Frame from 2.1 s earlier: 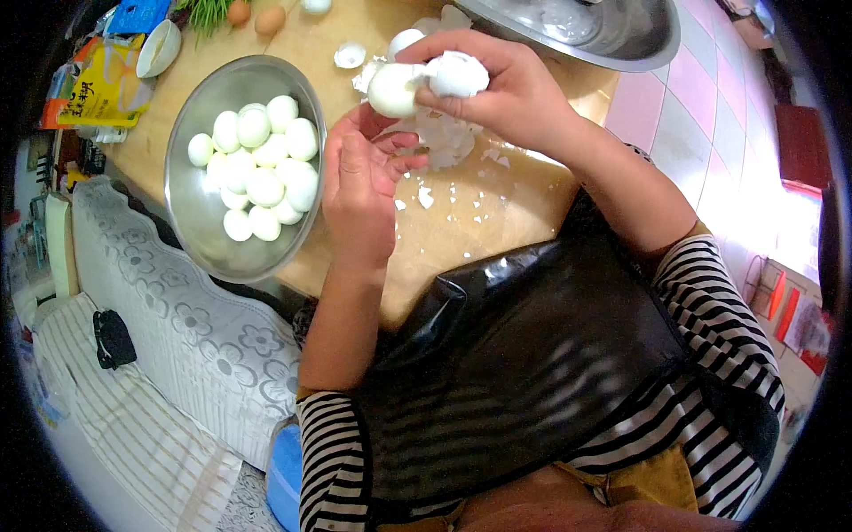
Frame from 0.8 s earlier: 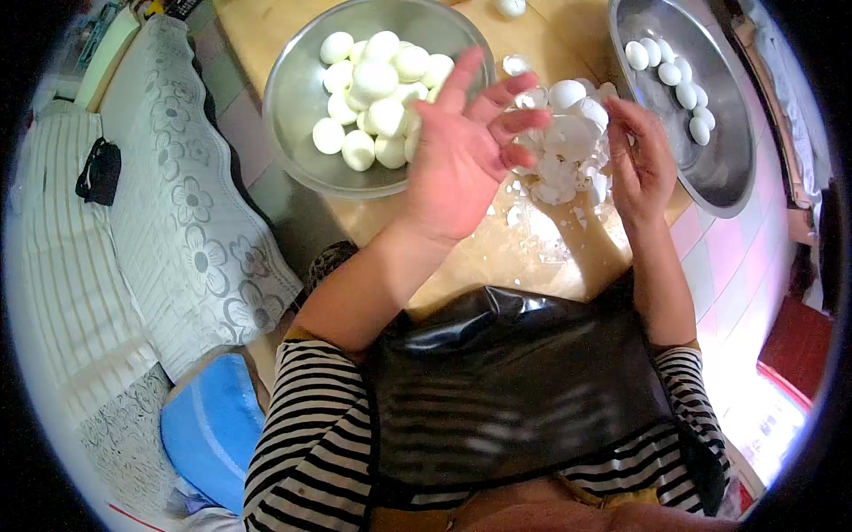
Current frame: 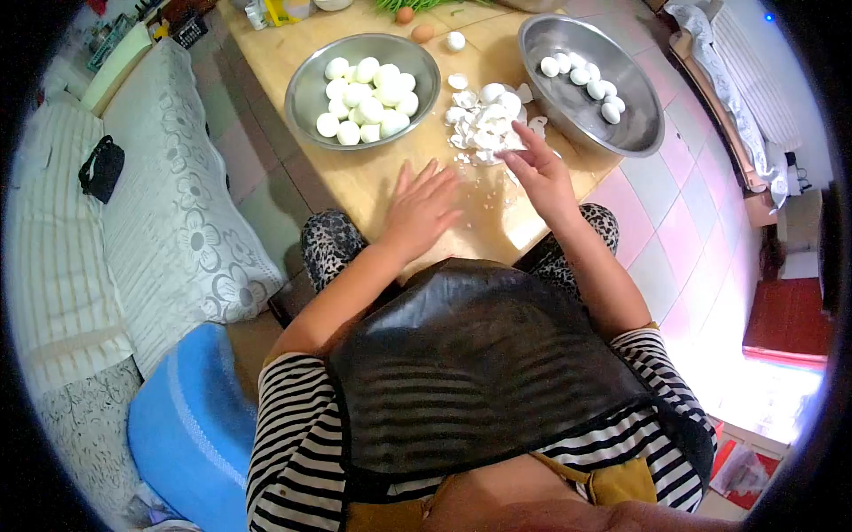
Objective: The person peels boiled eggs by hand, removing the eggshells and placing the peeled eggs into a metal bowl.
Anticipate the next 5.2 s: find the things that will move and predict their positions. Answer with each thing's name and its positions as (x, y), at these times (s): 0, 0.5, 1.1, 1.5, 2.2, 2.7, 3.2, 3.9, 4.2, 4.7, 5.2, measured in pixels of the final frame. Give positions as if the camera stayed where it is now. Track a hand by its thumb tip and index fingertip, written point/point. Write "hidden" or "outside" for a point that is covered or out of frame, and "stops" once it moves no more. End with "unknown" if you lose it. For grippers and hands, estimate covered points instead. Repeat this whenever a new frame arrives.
left hand: (459, 215)/(454, 178) (358, 207)/(364, 191) (390, 63)/(387, 57) (390, 68)/(385, 64) (380, 64)/(369, 66) (423, 64)/(422, 59) (404, 104)/(420, 92) (329, 110)/(332, 92) (427, 196)/(429, 181) (432, 197)/(427, 204) (435, 196)/(427, 204)
right hand: (512, 155)/(513, 127) (528, 182)/(523, 164) (549, 157)/(542, 142) (548, 160)/(541, 146) (539, 162)/(534, 152) (537, 161)/(532, 152) (533, 161)/(528, 154) (535, 159)/(529, 148) (538, 167)/(535, 145) (606, 105)/(607, 86) (603, 116)/(613, 105)

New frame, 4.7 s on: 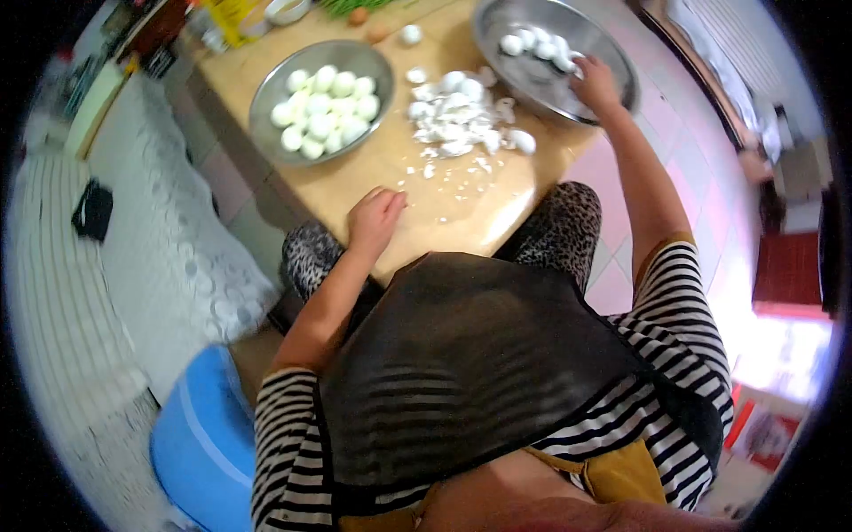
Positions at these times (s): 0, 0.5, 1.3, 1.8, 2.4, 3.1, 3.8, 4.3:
white boiled egg: (576, 69) (582, 87) (491, 190) (497, 184) (491, 194) (473, 208) (487, 199) (480, 194)
left hand: (400, 196)/(397, 204) (403, 196)/(397, 204) (281, 118)/(274, 89) (272, 115)/(276, 110) (284, 110)/(287, 83) (320, 205)/(325, 194) (341, 209)/(349, 201) (388, 205)/(392, 184)
right hand: (574, 77)/(572, 57) (575, 88)/(585, 76) (501, 198)/(495, 171) (498, 202)/(487, 175) (493, 204)/(499, 170) (479, 219)/(462, 194) (488, 215)/(479, 186) (479, 208)/(471, 181)

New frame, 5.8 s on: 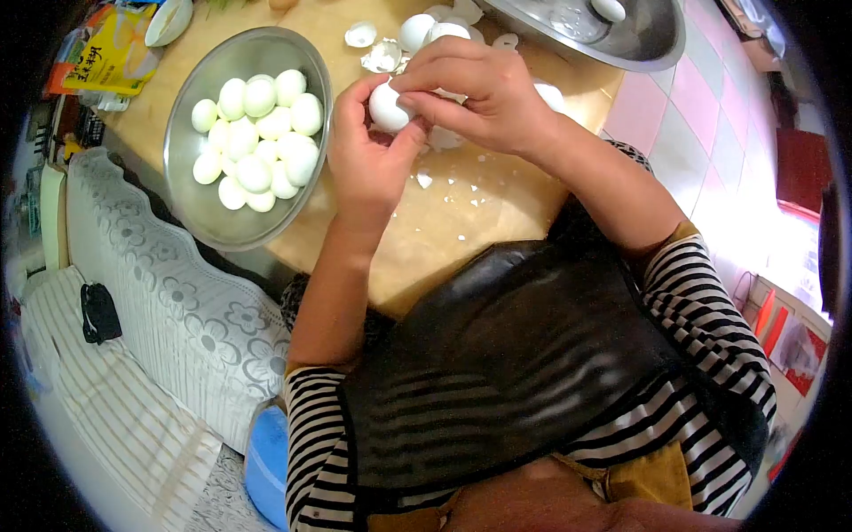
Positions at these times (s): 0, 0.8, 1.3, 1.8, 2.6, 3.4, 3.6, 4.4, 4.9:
white boiled egg: (390, 106) (399, 117) (399, 113) (398, 112) (395, 107) (402, 114) (406, 116) (397, 106) (411, 113)
left hand: (429, 115)/(386, 78) (433, 126)/(397, 92) (432, 128)/(390, 91) (421, 128)/(385, 80) (426, 119)/(390, 78) (428, 129)/(393, 83) (434, 130)/(399, 84) (427, 121)/(387, 77) (437, 130)/(403, 81)
right hand: (414, 101)/(404, 85) (414, 105)/(412, 91) (430, 81)/(418, 63) (430, 117)/(418, 95) (435, 79)/(435, 66) (428, 104)/(426, 91) (427, 102)/(429, 90) (429, 103)/(410, 83) (442, 121)/(442, 106)

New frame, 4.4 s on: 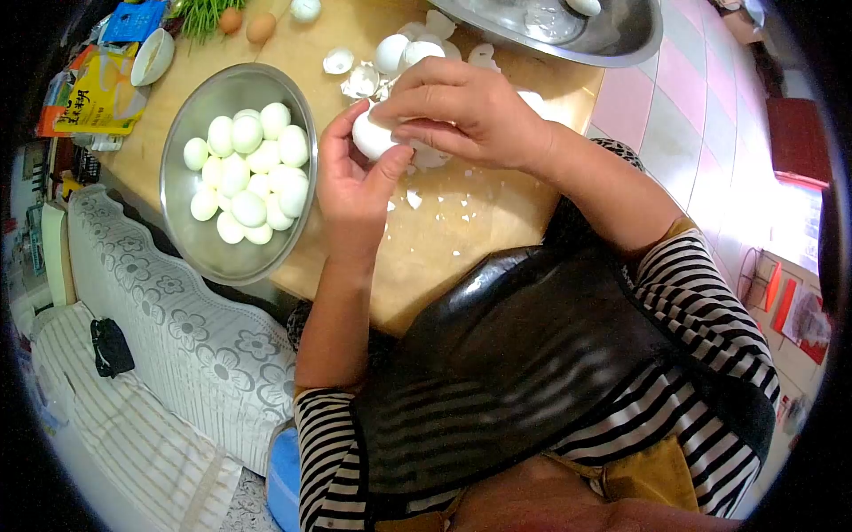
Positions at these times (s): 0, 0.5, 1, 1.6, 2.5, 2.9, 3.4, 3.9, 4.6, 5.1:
white boiled egg: (377, 134) (391, 140) (393, 137) (386, 131) (384, 133) (385, 126) (396, 126) (394, 135) (376, 122) (387, 122)
left hand: (408, 146)/(365, 105) (419, 154)/(381, 108) (412, 149)/(388, 109) (402, 143)/(373, 110) (393, 142)/(373, 110) (372, 138)/(371, 106) (387, 139)/(378, 108) (410, 151)/(381, 109) (358, 136)/(366, 106) (351, 133)/(373, 112)
right hand: (407, 128)/(386, 112) (422, 145)/(420, 131) (425, 134)/(428, 122) (410, 107)/(397, 83) (416, 103)/(404, 90) (435, 70)/(438, 65) (411, 117)/(392, 89) (409, 126)/(390, 105) (441, 62)/(425, 54) (405, 138)/(383, 96)

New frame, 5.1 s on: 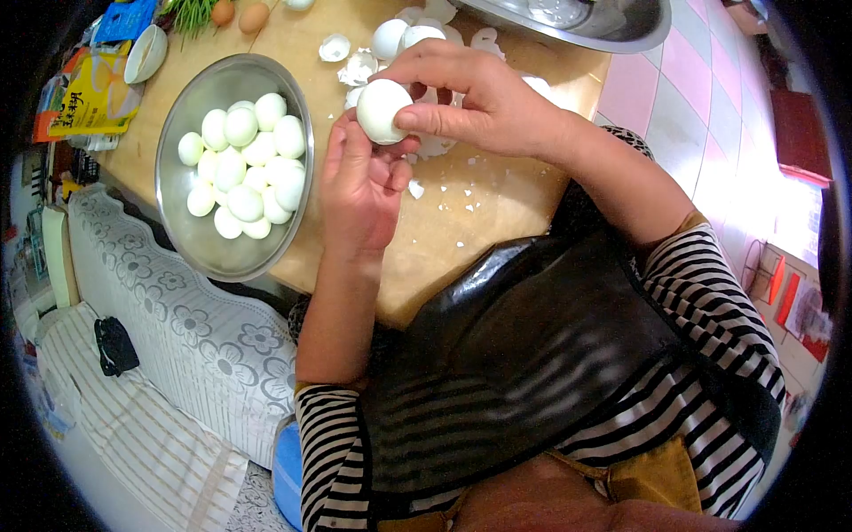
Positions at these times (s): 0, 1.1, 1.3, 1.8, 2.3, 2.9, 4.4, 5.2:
white boiled egg: (385, 110) (388, 115) (383, 112) (386, 122) (372, 130) (397, 144) (416, 76) (226, 184)
white eggshell piece: hidden (397, 96) (404, 88) (413, 76) (409, 74) hidden hidden hidden
left hand: (347, 122)/(371, 100) (410, 132)/(380, 99) (399, 131)/(379, 92) (362, 121)/(380, 87) (309, 121)/(358, 82) (328, 122)/(369, 82) (405, 142)/(400, 139) (414, 141)/(402, 137)
right hand: (404, 126)/(380, 83) (408, 115)/(381, 88) (409, 104)/(391, 83) (412, 95)/(399, 62) (443, 63)/(443, 65) (403, 180)/(369, 112) (418, 114)/(399, 45) (284, 132)/(241, 64)

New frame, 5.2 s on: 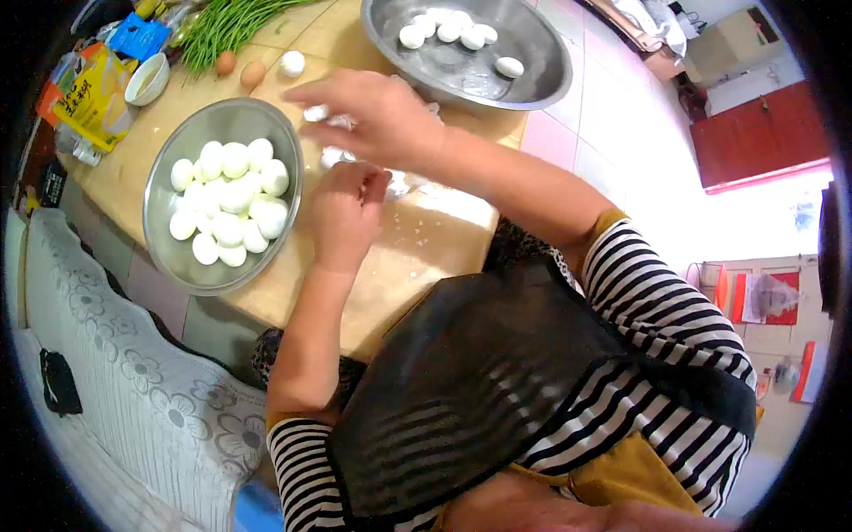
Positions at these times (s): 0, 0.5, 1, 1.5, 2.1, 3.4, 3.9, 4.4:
white boiled egg: (509, 66) (504, 64) (495, 110) (472, 214) (464, 237) (458, 258) (456, 251) (454, 245)
left hand: (381, 178)/(371, 176) (382, 175)/(371, 180) (333, 223)/(328, 230) (285, 335)/(289, 340) (293, 331)/(291, 336) (297, 330)/(293, 336) unknown
right hand: (307, 143)/(294, 88) (501, 73)/(503, 55) (487, 47)/(482, 27) (471, 220)/(464, 182) (462, 238)/(443, 222) (455, 271)/(435, 247) (451, 256)/(436, 236) (450, 259)/(437, 236)

